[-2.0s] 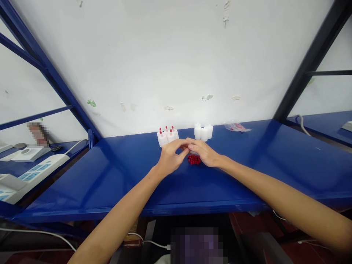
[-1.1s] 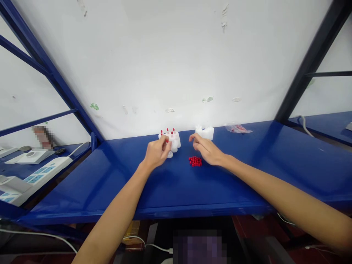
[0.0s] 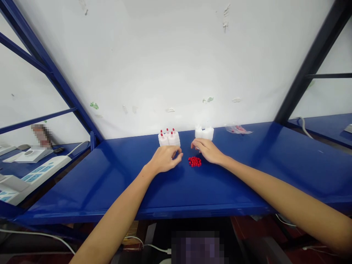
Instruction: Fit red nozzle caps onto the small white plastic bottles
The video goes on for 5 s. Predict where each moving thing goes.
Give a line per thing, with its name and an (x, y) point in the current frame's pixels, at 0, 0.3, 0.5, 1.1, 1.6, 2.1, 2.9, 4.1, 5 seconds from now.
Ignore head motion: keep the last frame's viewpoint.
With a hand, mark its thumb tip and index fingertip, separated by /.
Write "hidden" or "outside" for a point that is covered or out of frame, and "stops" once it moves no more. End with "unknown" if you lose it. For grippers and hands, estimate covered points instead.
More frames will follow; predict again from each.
white nozzle lid with red tip: hidden hidden hidden (194, 151) (195, 149) (195, 147) (196, 149) hidden (164, 142)
small red nozzle cap: hidden hidden hidden (189, 152) (191, 151) (195, 170) hidden hidden hidden
left hand: (181, 155)/(180, 156) (187, 162)/(191, 157) (188, 161)/(191, 158) (188, 155)/(190, 152) (188, 154)/(191, 151) (191, 161)/(187, 163) (192, 156)/(193, 155) (191, 155)/(193, 153) (171, 145)/(168, 145)
right hand: (194, 142)/(193, 150) (192, 144)/(192, 152) (191, 145)/(192, 152) (189, 155)/(186, 153) (189, 154)/(185, 149) (190, 148)/(188, 149) (192, 149)/(191, 151) (189, 152)/(185, 149) (194, 140)/(195, 146)

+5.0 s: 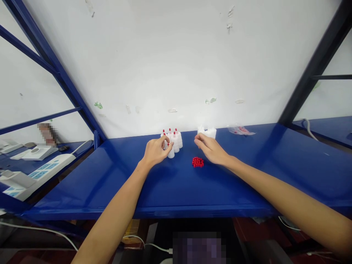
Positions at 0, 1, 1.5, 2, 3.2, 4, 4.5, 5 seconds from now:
white nozzle lid with red tip: hidden hidden hidden (197, 149) (197, 153) (168, 140) (164, 139) (164, 139)
left hand: (173, 145)/(170, 145) (196, 168)/(195, 164) (196, 168)/(195, 165) (196, 166)/(194, 166) (194, 158)/(195, 156) (172, 142)/(171, 143) (165, 140)/(164, 140) (166, 140)/(165, 141)
right hand: (196, 140)/(197, 146) (200, 146)/(197, 150) (198, 147)/(195, 151) (197, 149)/(194, 151) (194, 155)/(192, 157) (205, 141)/(203, 136) (214, 124)/(216, 124) (215, 122)/(215, 122)

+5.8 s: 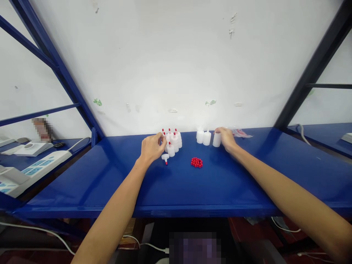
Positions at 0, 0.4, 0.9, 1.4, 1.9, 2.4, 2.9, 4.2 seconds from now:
white nozzle lid with red tip: (166, 158) (166, 158) (172, 159) (167, 133) (167, 133) (167, 139) (167, 140) hidden
small white plastic bottle: (217, 139) (218, 143) (215, 142) (219, 139) (217, 144) (209, 149) (209, 149) (202, 144)
left hand: (164, 139)/(163, 143) (166, 158)/(163, 158) (172, 164)/(168, 165) (166, 135)/(164, 135) (164, 134)/(166, 132) (170, 139)/(169, 136) (170, 140)/(170, 138) (191, 163)/(189, 165)
right hand: (216, 131)/(215, 133) (215, 134)/(217, 135) (210, 138)/(210, 139) (217, 130)/(217, 131) (214, 133)/(214, 135) (204, 141)/(204, 144) (203, 141)/(203, 143) (194, 146)/(196, 144)

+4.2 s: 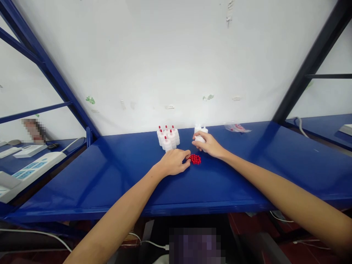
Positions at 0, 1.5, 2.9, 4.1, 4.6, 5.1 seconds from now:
small white plastic bottle: (200, 140) (198, 147) hidden hidden hidden hidden
left hand: (189, 160)/(187, 162) (192, 149)/(194, 148) (165, 135)/(164, 134) (190, 159)/(191, 156) (191, 158)/(189, 157) (191, 149)/(190, 150)
right hand: (192, 142)/(194, 141) (191, 145)/(199, 152) (192, 144)/(198, 151) stops

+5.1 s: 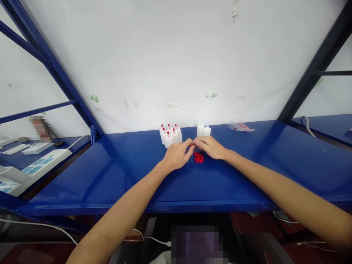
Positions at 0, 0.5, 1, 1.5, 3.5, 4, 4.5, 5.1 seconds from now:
white nozzle lid with red tip: hidden hidden hidden (187, 151) (179, 153) stops
left hand: (193, 148)/(192, 149) (193, 147)/(195, 149) (195, 151)/(196, 152) (186, 149)/(181, 153) unknown
right hand: (193, 141)/(198, 150) (192, 144)/(197, 152) (193, 147)/(196, 153) (197, 138)/(196, 147) (198, 145)/(198, 144) (198, 145)/(197, 144) (198, 145)/(196, 144) (196, 143)/(190, 142)

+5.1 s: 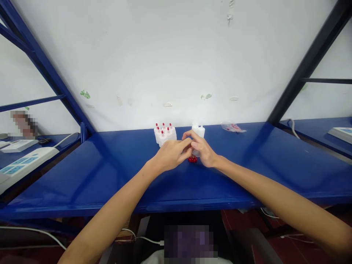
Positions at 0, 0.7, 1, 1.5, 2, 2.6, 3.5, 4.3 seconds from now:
white nozzle lid with red tip: (173, 153) (174, 153) (172, 148) (169, 144) (169, 144) (169, 144) hidden hidden
left hand: (190, 148)/(190, 150) (174, 145)/(170, 147) (173, 146)/(168, 143) (184, 153)/(187, 149) (187, 150)/(189, 150) (188, 150)/(191, 147) (169, 137)/(167, 136) (184, 151)/(187, 148)
right hand: (189, 143)/(184, 141) (191, 139)/(190, 145) (190, 140)/(191, 144) (191, 139)/(191, 146) (190, 141)/(190, 147) (188, 146)/(186, 150) (186, 144)/(191, 144) (194, 135)/(198, 145)

